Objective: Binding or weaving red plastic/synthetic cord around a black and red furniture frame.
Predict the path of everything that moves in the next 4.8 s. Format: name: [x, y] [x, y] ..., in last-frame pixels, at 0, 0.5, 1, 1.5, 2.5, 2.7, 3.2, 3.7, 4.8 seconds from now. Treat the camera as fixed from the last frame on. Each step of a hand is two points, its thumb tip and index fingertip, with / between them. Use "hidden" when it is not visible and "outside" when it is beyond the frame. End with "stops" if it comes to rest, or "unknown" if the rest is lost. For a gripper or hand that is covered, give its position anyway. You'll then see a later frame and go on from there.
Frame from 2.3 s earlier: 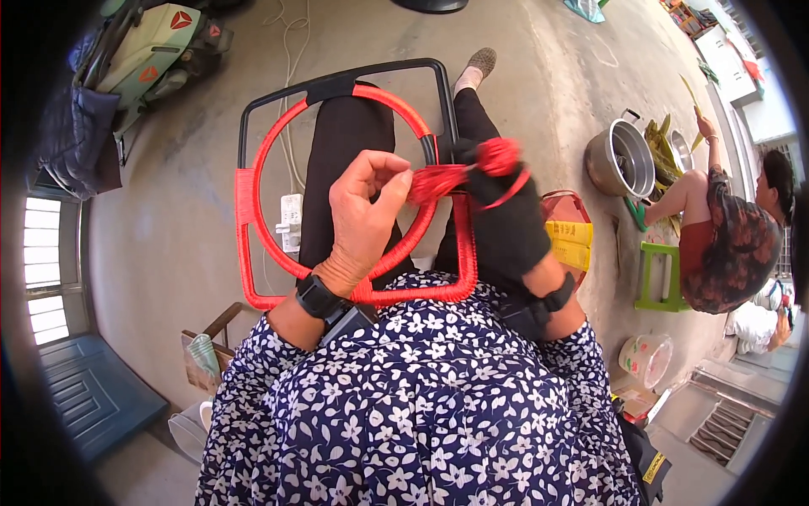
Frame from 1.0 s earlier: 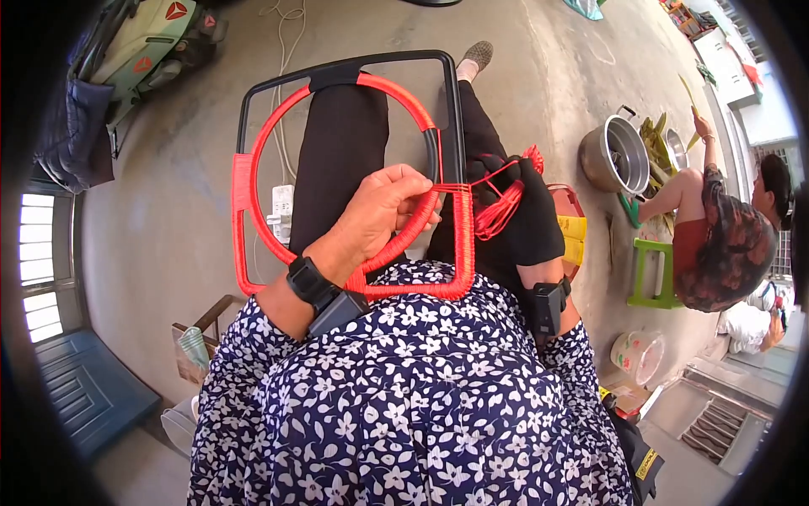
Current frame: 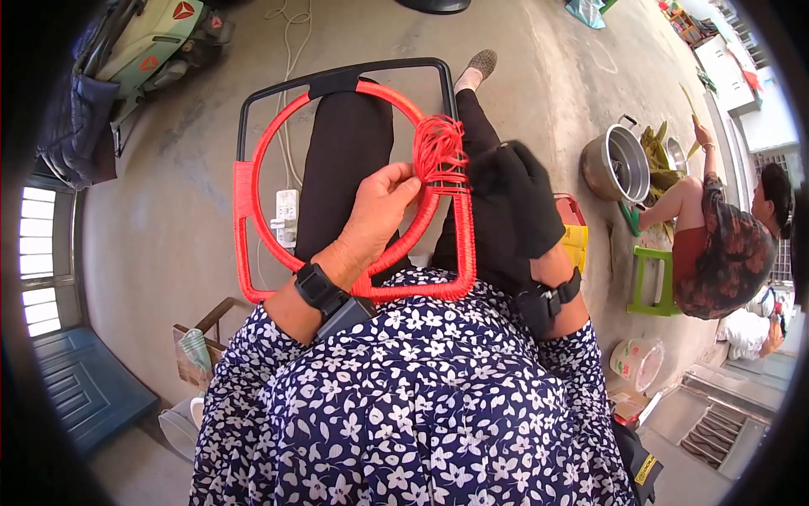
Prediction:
bundle of red cord: [437, 152] [404, 156] [615, 240] [497, 190] [489, 257] [489, 234] [487, 179] [611, 236] [518, 208]
left hand: [419, 174]/[428, 174] [423, 177]/[440, 180] [428, 177]/[431, 184] [433, 187]/[433, 190] [428, 191]/[434, 196] [420, 183]/[422, 173] [416, 177]/[415, 181] [427, 180]/[426, 183] [428, 178]/[433, 189]
right hand: [484, 162]/[476, 157] [471, 209]/[461, 184] [650, 206]/[641, 214] [478, 184]/[473, 165] [472, 246]/[462, 211] [455, 175]/[463, 141] [511, 187]/[510, 172] [621, 220]/[621, 215] [526, 179]/[521, 190]

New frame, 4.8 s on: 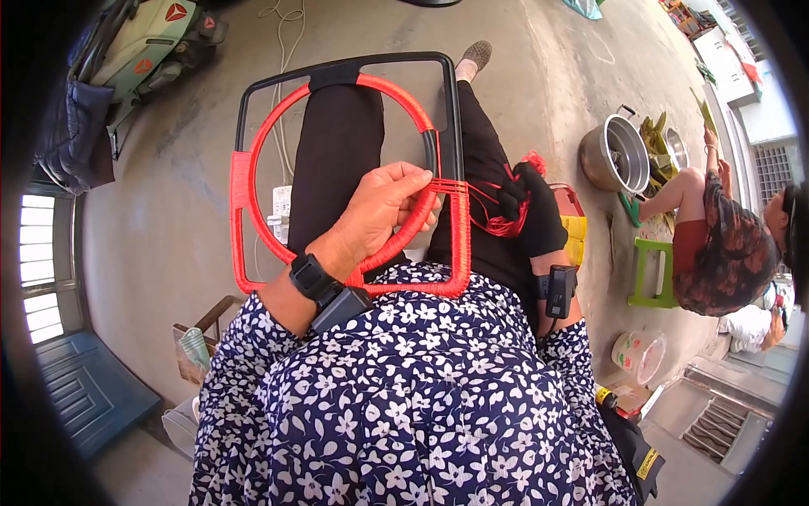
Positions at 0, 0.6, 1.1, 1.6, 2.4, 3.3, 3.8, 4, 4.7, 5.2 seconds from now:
bundle of red cord: [516, 200] [484, 202] [544, 201] [442, 135] [583, 193] [504, 206] [631, 250] [589, 218] [410, 173] [587, 194]
left hand: [423, 170]/[429, 181] [427, 196]/[425, 207] [434, 191]/[434, 199] [414, 164]/[426, 168] [424, 183]/[430, 196] [428, 185]/[426, 189] [425, 180]/[428, 189] [415, 173]/[423, 179] [412, 171]/[413, 160] [425, 178]/[419, 180]
right hand: [523, 170]/[518, 181] [463, 202]/[465, 211] [541, 184]/[535, 186] [480, 177]/[478, 140] [614, 214]/[603, 192] [486, 218]/[483, 210] [649, 241]/[642, 233] [592, 223]/[583, 205] [436, 175]/[434, 137] [591, 202]/[586, 192]

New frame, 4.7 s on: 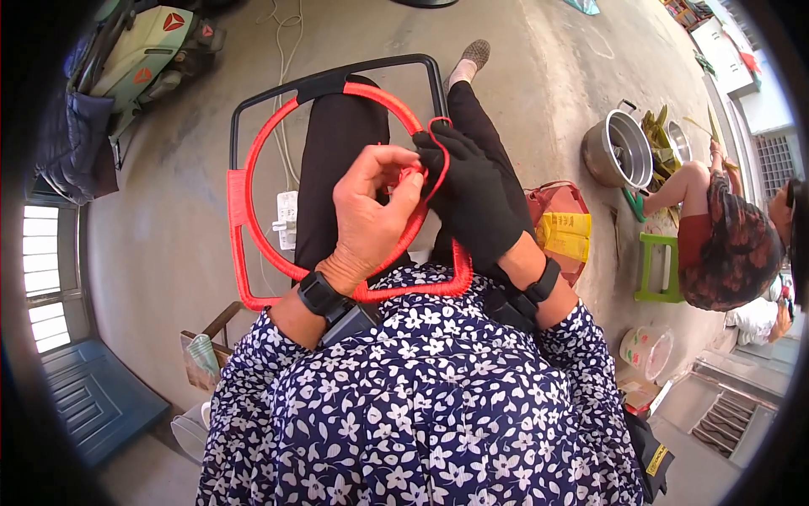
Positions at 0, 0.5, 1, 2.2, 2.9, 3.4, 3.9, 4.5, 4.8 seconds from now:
bundle of red cord: [410, 175] [589, 191] [499, 202] [601, 219] [416, 147] [609, 168] [483, 192] [521, 170] [598, 186]
left hand: [411, 172]/[412, 162] [425, 179]/[420, 181] [431, 180]/[427, 184] [422, 170]/[432, 184] [418, 174]/[425, 176] [422, 171]/[430, 177] [423, 170]/[429, 170] [432, 177]/[427, 180] [423, 171]/[428, 186]
right hand: [436, 176]/[432, 138] [594, 198]/[589, 188] [508, 206]/[496, 181] [604, 198]/[596, 191] [457, 191]/[452, 179] [582, 182]/[587, 168] [495, 195]/[481, 183] [523, 198]/[513, 166] [600, 171]/[586, 168]

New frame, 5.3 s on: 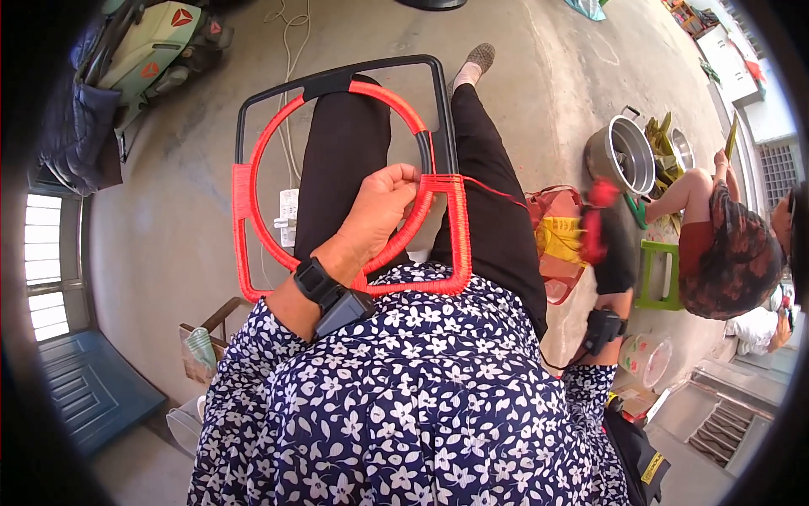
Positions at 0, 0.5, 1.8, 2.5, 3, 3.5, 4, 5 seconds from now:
bundle of red cord: [595, 218] [396, 166] [512, 192] [488, 203] [544, 155] [403, 151] [611, 208] [585, 216]
left hand: [421, 180]/[429, 183] [406, 167]/[407, 154] [421, 163]/[428, 174] [428, 182]/[432, 195] [409, 156]/[434, 178] [421, 175]/[429, 177] [427, 176]/[433, 187] [426, 175]/[431, 188]
right hand: [599, 222]/[587, 208] [461, 161]/[471, 127] [514, 166]/[500, 171] [466, 188]/[464, 199] [525, 150]/[532, 138] [454, 199]/[440, 180] [587, 187]/[591, 176] [615, 191]/[606, 187]

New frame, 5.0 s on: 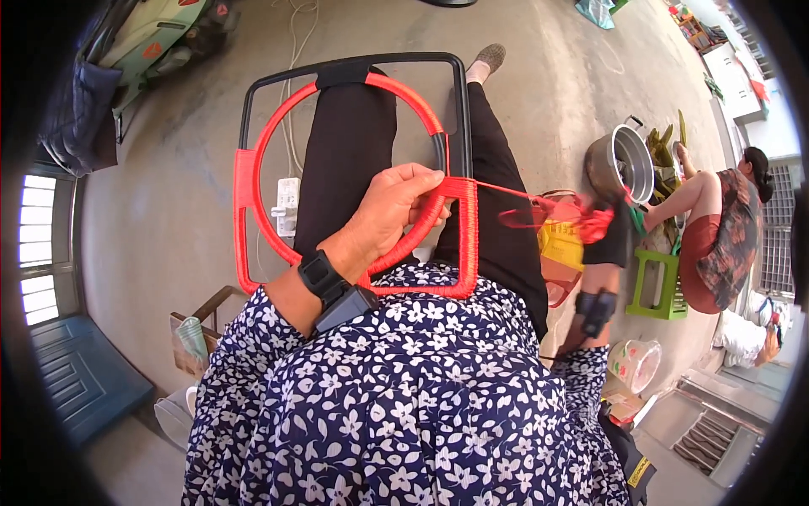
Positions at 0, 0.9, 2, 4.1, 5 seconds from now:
bundle of red cord: [587, 221] [406, 156] [494, 196] [459, 146] [577, 198]
left hand: [436, 171]/[439, 185] [417, 157]/[417, 147] [430, 163]/[429, 163] [422, 165]/[441, 169] [440, 193]/[441, 204]
right hand: [617, 199]/[608, 194] [469, 163]/[470, 132] [502, 192]/[488, 172] [479, 184]/[477, 141] [580, 197]/[584, 177]

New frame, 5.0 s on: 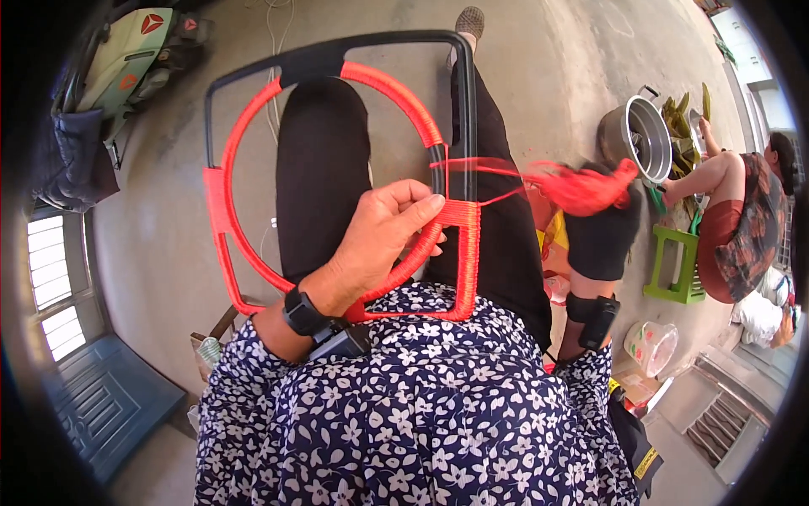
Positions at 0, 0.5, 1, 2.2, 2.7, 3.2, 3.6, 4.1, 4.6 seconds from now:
black and red furniture frame with inner ring: [339, 185] [342, 187] [343, 189] [352, 181] [331, 188] [303, 205] [313, 198] [316, 196] [325, 192]
bundle of red cord: [587, 190] [505, 208] [532, 216] [399, 198] [444, 186] [442, 218] [611, 188] [483, 192] [479, 170]
left hand: [433, 199]/[436, 209] [437, 190]/[437, 192] [432, 184]/[432, 192] [402, 192]/[403, 179] [395, 192]/[389, 189] [385, 217]/[373, 208] [402, 196]/[394, 188] [392, 169]/[403, 174] [409, 178]/[414, 188]
right hand: [589, 189]/[594, 165] [504, 195]/[490, 196] [526, 209]/[518, 198] [410, 188]/[403, 154] [455, 188]/[454, 177] [472, 211]/[465, 203] [619, 171]/[617, 172] [468, 176]/[458, 179] [464, 155]/[463, 168]

